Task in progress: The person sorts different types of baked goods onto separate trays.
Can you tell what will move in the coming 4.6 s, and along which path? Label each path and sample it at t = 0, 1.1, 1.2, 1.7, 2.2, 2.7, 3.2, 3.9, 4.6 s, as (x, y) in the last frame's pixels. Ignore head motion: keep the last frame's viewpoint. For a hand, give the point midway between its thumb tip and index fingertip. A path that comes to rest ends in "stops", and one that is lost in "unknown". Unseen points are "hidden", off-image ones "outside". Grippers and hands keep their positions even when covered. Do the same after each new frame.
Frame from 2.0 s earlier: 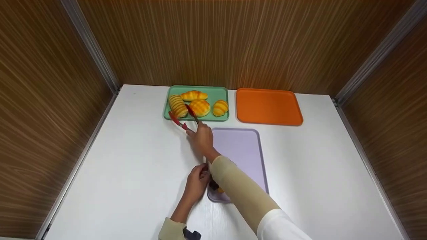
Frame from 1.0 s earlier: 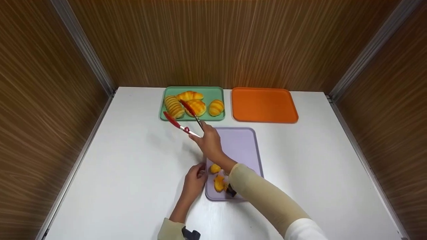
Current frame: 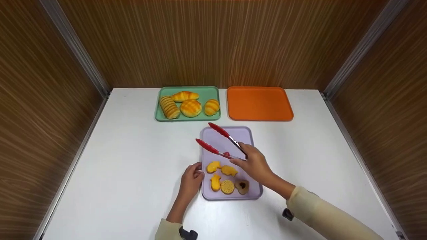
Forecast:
red-tipped metal tongs: (226, 146) (256, 172) (256, 174) (254, 175) (255, 173) (255, 174) (257, 169) (274, 139) (293, 125)
yellow fish-shaped cookie: (229, 171) (229, 171) (229, 171) (229, 171) (231, 166) (231, 166) (233, 159) (256, 128) (281, 113)
right hand: (235, 152) (269, 176) (269, 177) (267, 177) (267, 175) (267, 176) (270, 172) (287, 145) (300, 134)

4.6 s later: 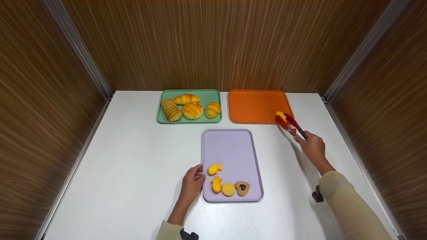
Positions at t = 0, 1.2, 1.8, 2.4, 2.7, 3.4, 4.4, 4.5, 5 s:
red-tipped metal tongs: (294, 128) (292, 125) (275, 142) (258, 160) (255, 164) (247, 165) (241, 168) stops
right hand: (300, 137) (298, 135) (286, 145) (272, 161) (267, 164) (258, 165) (253, 168) stops

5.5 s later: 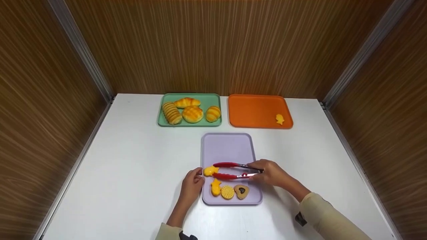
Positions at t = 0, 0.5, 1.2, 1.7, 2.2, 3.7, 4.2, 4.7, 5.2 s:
red-tipped metal tongs: (240, 171) (243, 171) (250, 166) (249, 169) (247, 166) (280, 130) (280, 127) (281, 129) (277, 140)
yellow fish-shaped cookie: (211, 171) (213, 170) (220, 163) (222, 164) (223, 163) (269, 119) stops
right hand: (252, 171) (255, 170) (262, 166) (261, 168) (259, 167) (289, 136) (286, 133) (288, 134) (287, 144)

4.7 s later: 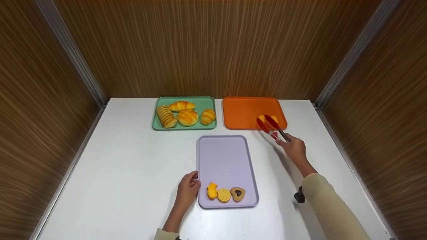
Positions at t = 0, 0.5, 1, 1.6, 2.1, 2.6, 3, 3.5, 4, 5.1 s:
red-tipped metal tongs: (275, 130) (271, 141) (268, 173) (263, 192) (263, 188) (263, 185) (265, 174) (268, 152) (268, 136) (263, 127)
brown heart cookie with dark center: (238, 194) (238, 194) (238, 194) (238, 194) (239, 187) (240, 183) (241, 169) (249, 142) (252, 126) (251, 121)
right hand: (283, 135) (282, 146) (281, 173) (278, 190) (277, 185) (278, 184) (278, 174) (279, 154) (278, 139) (270, 131)

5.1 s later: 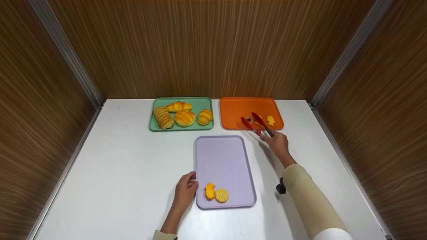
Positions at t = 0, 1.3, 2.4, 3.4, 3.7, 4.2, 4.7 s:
red-tipped metal tongs: (260, 127) (260, 152) (248, 190) (248, 190) (251, 180) (258, 154) (257, 136)
round yellow biscuit: (222, 195) (222, 195) (222, 195) (223, 190) (226, 177) (237, 145) (241, 127)
right hand: (267, 131) (272, 154) (262, 189) (263, 188) (265, 180) (269, 156) (267, 140)

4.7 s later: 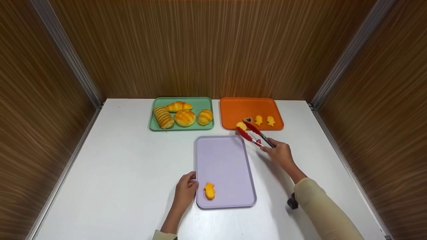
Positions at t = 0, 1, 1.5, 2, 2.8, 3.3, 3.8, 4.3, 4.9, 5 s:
red-tipped metal tongs: (258, 137) (250, 131) (250, 138) (251, 150) (243, 178) (238, 190) stops
right hand: (267, 141) (259, 134) (259, 141) (262, 153) (255, 178) (251, 188) stops

